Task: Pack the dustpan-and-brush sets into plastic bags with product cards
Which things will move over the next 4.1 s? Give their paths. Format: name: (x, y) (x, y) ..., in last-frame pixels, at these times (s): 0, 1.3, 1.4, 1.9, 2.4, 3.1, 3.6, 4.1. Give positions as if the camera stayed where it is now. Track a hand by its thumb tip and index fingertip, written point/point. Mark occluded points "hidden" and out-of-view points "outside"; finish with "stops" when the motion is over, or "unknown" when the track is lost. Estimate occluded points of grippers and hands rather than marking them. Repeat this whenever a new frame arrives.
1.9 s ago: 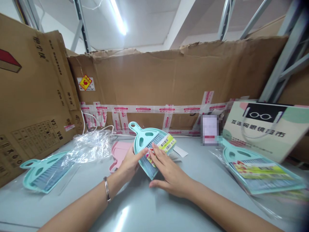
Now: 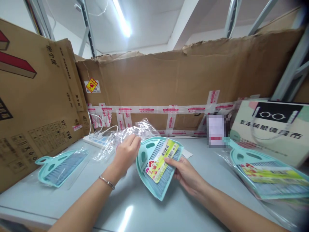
teal dustpan: (156, 164) (163, 150) (162, 148) (161, 155) (157, 144) (163, 132) (155, 135) (158, 139)
teal hand brush: (154, 158) (161, 143) (159, 141) (159, 149) (157, 142) (162, 129) (153, 131) (158, 136)
yellow-green product card: (162, 160) (168, 151) (166, 151) (161, 153) (157, 143) (163, 135) (155, 141) (157, 151)
clear plastic bag: (133, 134) (156, 131) (156, 130) (158, 146) (157, 145) (163, 137) (155, 136) (158, 138)
left hand: (140, 141)/(141, 143) (160, 153)/(154, 141) (159, 152)/(153, 141) (152, 150)/(151, 150) (146, 151)/(149, 142) (143, 141)/(142, 131) (145, 144)/(140, 148) (146, 146)/(139, 139)
right hand: (164, 157)/(163, 154) (170, 150)/(170, 146) (174, 147)/(173, 146) (172, 151)/(169, 151) (175, 150)/(169, 144) (180, 139)/(182, 144) (172, 161)/(176, 133) (171, 147)/(171, 145)

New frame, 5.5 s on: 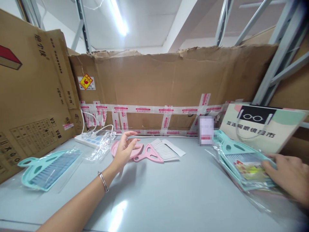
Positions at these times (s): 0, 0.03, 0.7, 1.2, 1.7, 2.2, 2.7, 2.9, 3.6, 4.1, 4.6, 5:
pink dustpan: (125, 149) (125, 149) (129, 149) (134, 145) (159, 160) (129, 132) (123, 129) (119, 127) (144, 152) (163, 173) (161, 176) (158, 181)
pink brush with white bristles: (157, 153) (157, 153) (157, 153) (157, 153) (155, 154) (154, 155) (156, 155) (156, 155) (173, 159) (161, 160) (158, 165) (155, 171)
left hand: (137, 138)/(135, 134) (136, 138)/(134, 134) (134, 151)/(134, 153) (130, 151)/(134, 153) (140, 144)/(145, 136) (117, 129)/(117, 126) (111, 127)/(110, 124) (107, 126)/(106, 122) (136, 139)/(137, 136) (154, 153)/(156, 149) (154, 151)/(155, 155) (153, 150)/(151, 151)
right hand: (260, 155)/(263, 156) (260, 155)/(263, 156) (226, 128)/(224, 122) (168, 148)/(165, 146) (167, 150)/(163, 147) (156, 153)/(153, 149) (148, 163)/(145, 155) (146, 155)/(146, 150) (167, 136)/(162, 139) (160, 139)/(161, 139) (156, 147)/(155, 151) (150, 152)/(150, 156)

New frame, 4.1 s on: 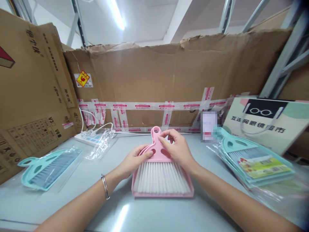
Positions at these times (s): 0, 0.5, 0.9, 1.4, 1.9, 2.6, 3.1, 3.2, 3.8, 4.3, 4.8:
pink dustpan: (162, 174) (160, 177) (156, 182) (157, 183) (157, 182) (151, 164) (151, 164) (151, 164) (150, 163) (148, 153) (150, 154)
pink brush with white bristles: (160, 161) (157, 165) (153, 171) (154, 172) (154, 171) (149, 156) (150, 156) (150, 156) (148, 155) (147, 147) (149, 148)
yellow-green product card: (176, 144) (176, 144) (176, 144) (176, 144) (176, 144) (176, 144) (174, 144) (173, 143) (172, 142) hidden (139, 160)
left hand: (153, 151)/(156, 147) (154, 150)/(155, 154) (152, 148)/(151, 150) (152, 149)/(151, 150) (152, 148)/(152, 149) (148, 154)/(148, 148) (147, 153)/(148, 148) (147, 153)/(148, 148) (147, 152)/(147, 148) (141, 143)/(145, 144) (138, 140)/(148, 147)
right hand: (159, 137)/(160, 137) (155, 145)/(154, 149) (149, 151)/(150, 155) (152, 153)/(148, 154) (153, 153)/(148, 153) (176, 149)/(181, 144) (178, 148)/(179, 148) (177, 148)/(178, 145) (182, 147)/(176, 138) (167, 160)/(164, 162) (157, 155)/(161, 158)

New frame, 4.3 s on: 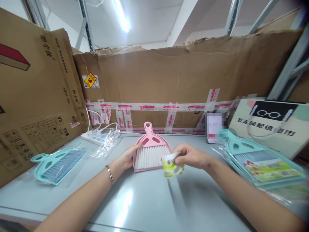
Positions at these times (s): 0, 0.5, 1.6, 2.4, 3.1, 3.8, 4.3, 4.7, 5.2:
pink dustpan: (152, 153) (155, 153) (160, 144) (158, 148) (161, 159) (165, 149) (164, 146) (159, 145) (158, 144)
pink brush with white bristles: (152, 147) (154, 148) (157, 139) (155, 143) (158, 154) (162, 142) (161, 141) (157, 140) (157, 141)
yellow-green product card: hidden (152, 155) (160, 145) (162, 145) (163, 154) (168, 148) (167, 145) (161, 143) (162, 143)
clear plastic bag: (106, 143) (106, 143) (108, 143) (126, 139) (145, 136) (156, 140) (159, 136) (157, 140) (159, 146)
left hand: (146, 142)/(149, 144) (143, 140)/(152, 146) (123, 132)/(121, 129) unknown
right hand: (172, 159)/(170, 162) (162, 154)/(166, 158) (164, 146)/(165, 143) (165, 144)/(164, 143) (163, 154)/(162, 153) (168, 150)/(169, 148) (175, 146)/(174, 144) (176, 144)/(180, 148) (172, 153)/(172, 151)

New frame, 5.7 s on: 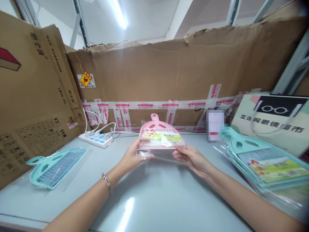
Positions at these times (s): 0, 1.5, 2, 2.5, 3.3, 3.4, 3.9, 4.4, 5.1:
pink dustpan: (160, 135) (161, 143) (176, 141) (194, 126) (137, 142) (118, 133) (134, 144) (130, 146) (132, 146)
pink brush with white bristles: (159, 131) (157, 139) (171, 137) (190, 122) (173, 132) (176, 129) (175, 146) (175, 146) (173, 154)
yellow-green product card: (162, 137) (168, 145) (160, 142) (144, 159) (144, 159) (144, 159) (144, 159) (164, 158) (201, 157)
clear plastic bag: (160, 140) (164, 140) (120, 130) (95, 148) stops
left hand: (151, 154)/(150, 138) (156, 150)/(154, 143) (103, 129)/(107, 130) (106, 125)/(97, 117) (130, 137)/(124, 130) (125, 132)/(117, 128) (127, 148)/(127, 148) (122, 161)/(130, 159) (173, 170)/(172, 152)
right hand: (175, 146)/(176, 148) (170, 144)/(167, 145) (182, 138)/(182, 138) (198, 129)/(198, 127) (173, 132)/(169, 133) (180, 139)/(177, 142) (165, 153)/(160, 153) (176, 145)/(171, 144) (209, 170)/(199, 164)

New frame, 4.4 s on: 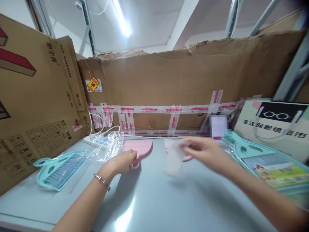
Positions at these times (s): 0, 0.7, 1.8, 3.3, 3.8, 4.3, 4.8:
teal dustpan: (267, 164) (267, 164) (265, 167) (172, 143) (179, 143) (174, 160) (166, 161)
teal hand brush: (259, 157) (259, 157) (258, 159) (169, 140) (174, 140) (170, 157) (163, 159)
yellow-green product card: (280, 174) (280, 174) (277, 174) (185, 142) (189, 138) (184, 145) (201, 149)
clear plastic bag: (268, 168) (268, 168) (268, 172) (147, 126) (110, 139) stops
pink brush with white bristles: (178, 149) (178, 158) (169, 157) stops
yellow-green product card: (174, 159) (206, 161) (211, 167) stops
left hand: (127, 164)/(135, 162) (178, 174)/(177, 156) (148, 153)/(149, 146) (131, 124)/(130, 130) (145, 141)/(141, 126) (165, 152)/(164, 138) (142, 161)/(142, 157)
right hand: (181, 149)/(176, 148) (214, 175)/(203, 169) (276, 152)/(282, 152) (182, 142)/(190, 139) (187, 140)/(194, 135) (179, 149)/(186, 145) (171, 150)/(168, 146)

